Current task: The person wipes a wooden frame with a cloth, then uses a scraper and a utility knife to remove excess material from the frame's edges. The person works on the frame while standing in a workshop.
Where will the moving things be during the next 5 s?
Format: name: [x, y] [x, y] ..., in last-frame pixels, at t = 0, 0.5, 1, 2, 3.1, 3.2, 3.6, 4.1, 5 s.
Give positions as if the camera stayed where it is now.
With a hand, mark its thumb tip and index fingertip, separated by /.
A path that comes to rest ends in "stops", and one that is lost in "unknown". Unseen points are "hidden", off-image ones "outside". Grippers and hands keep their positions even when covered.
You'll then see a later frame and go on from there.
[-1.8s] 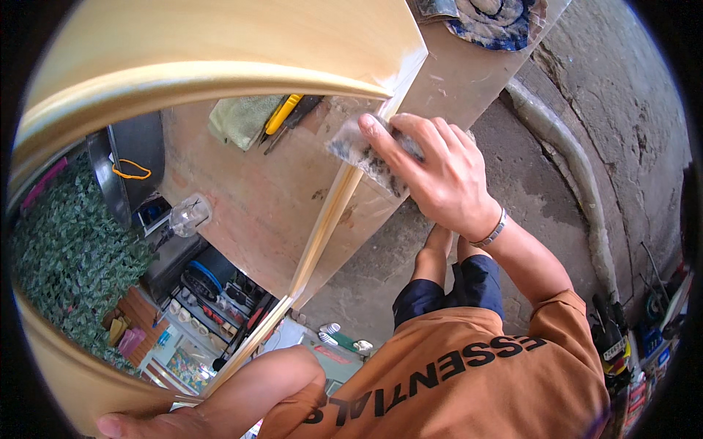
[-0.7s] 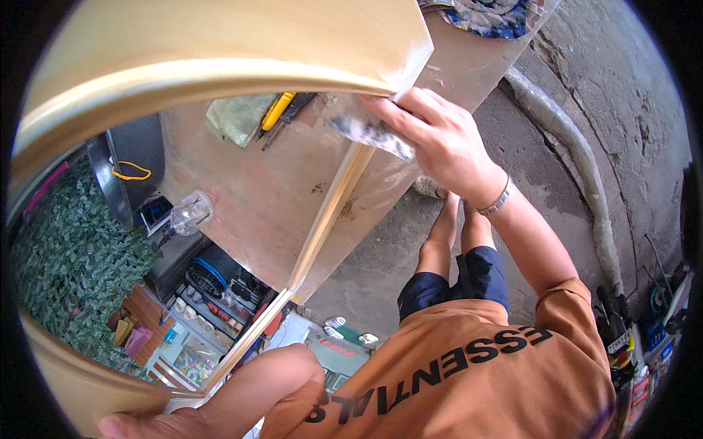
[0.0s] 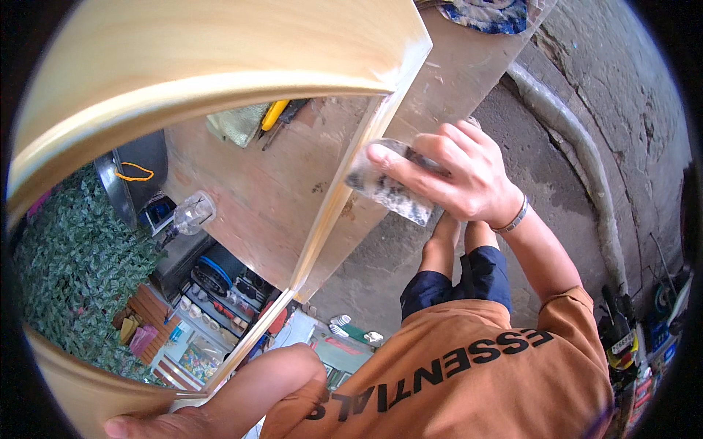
gold wooden frame: [333, 206] [333, 207] [331, 206] [320, 235] [336, 210] stops
worn gray sandpaper piece: [393, 183] [455, 86] outside outside hidden hidden hidden hidden hidden
yellow utility knife: [274, 115] [274, 115] [274, 115] [207, 201] [428, 139] [429, 139] [429, 146] [426, 142] [425, 138]
left hand: [105, 427]/[113, 406] [110, 434]/[118, 412] [106, 430]/[122, 410] [100, 406]/[97, 390] [106, 436]/[118, 418] outside/[128, 421] outside/[143, 431] outside/[142, 434] outside/[139, 435]
right hand: [419, 172]/[377, 141] [435, 167]/[371, 124] [515, 45]/[506, 20] [249, 176]/[241, 159] [448, 170]/[430, 125] [450, 172]/[430, 126] [447, 174]/[428, 132] [444, 175]/[427, 129] [443, 170]/[425, 127]

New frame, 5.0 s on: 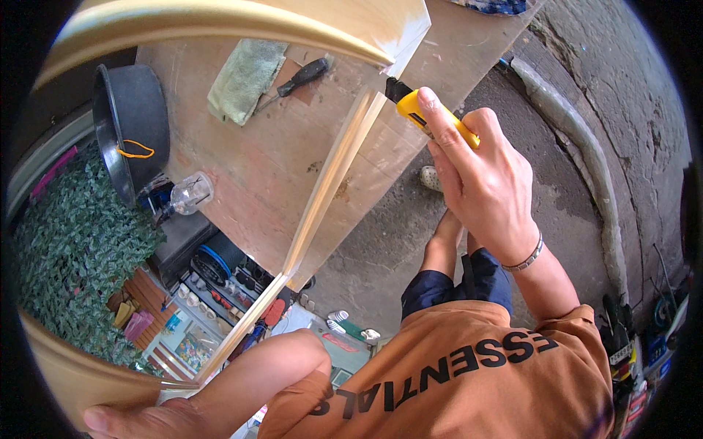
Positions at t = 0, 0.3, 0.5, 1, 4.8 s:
yellow utility knife: [421, 111] [421, 111] [421, 111] [424, 109] [457, 176]
right hand: [440, 147]/[420, 98] [441, 146]/[422, 97] [442, 146]/[424, 96] [449, 148]/[425, 95] [445, 179]/[447, 156]

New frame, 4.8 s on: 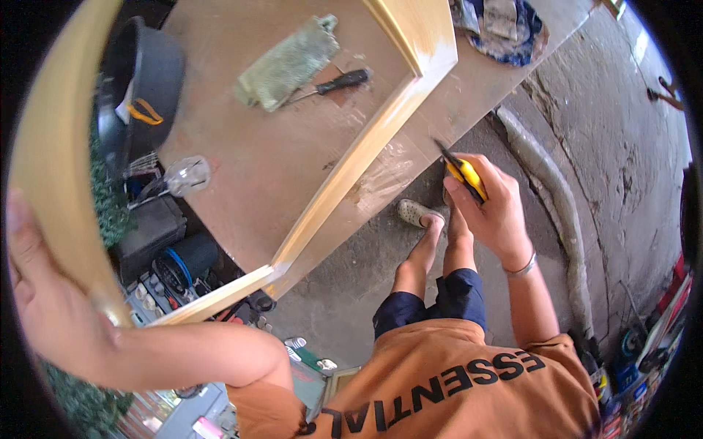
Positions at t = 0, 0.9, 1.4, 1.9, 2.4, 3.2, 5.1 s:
yellow utility knife: [466, 176] [468, 190] [412, 157] [419, 148] [416, 146] [415, 141] [418, 138]
right hand: [451, 182]/[454, 163] [464, 208]/[476, 168] [414, 179]/[425, 136] [417, 169]/[428, 129] [416, 166]/[425, 126] [414, 161]/[424, 121] [418, 156]/[426, 119]

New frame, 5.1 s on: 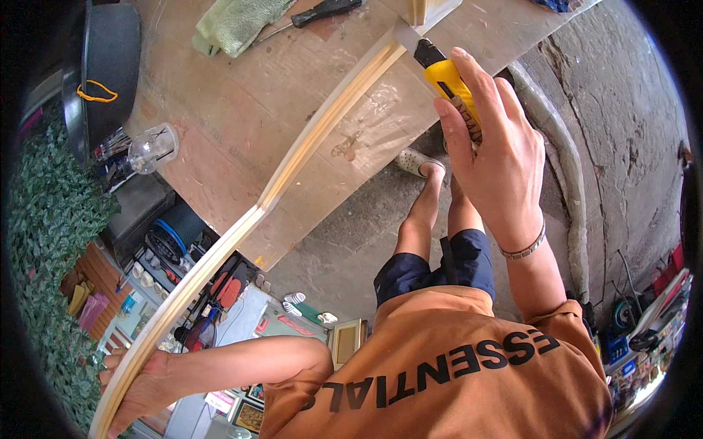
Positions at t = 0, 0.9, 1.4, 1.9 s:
yellow utility knife: [445, 80] [448, 80] [447, 82] [410, 91]
right hand: [444, 104]/[456, 56] [444, 103]/[459, 57] [439, 114]/[453, 59] [424, 116]/[402, 37]

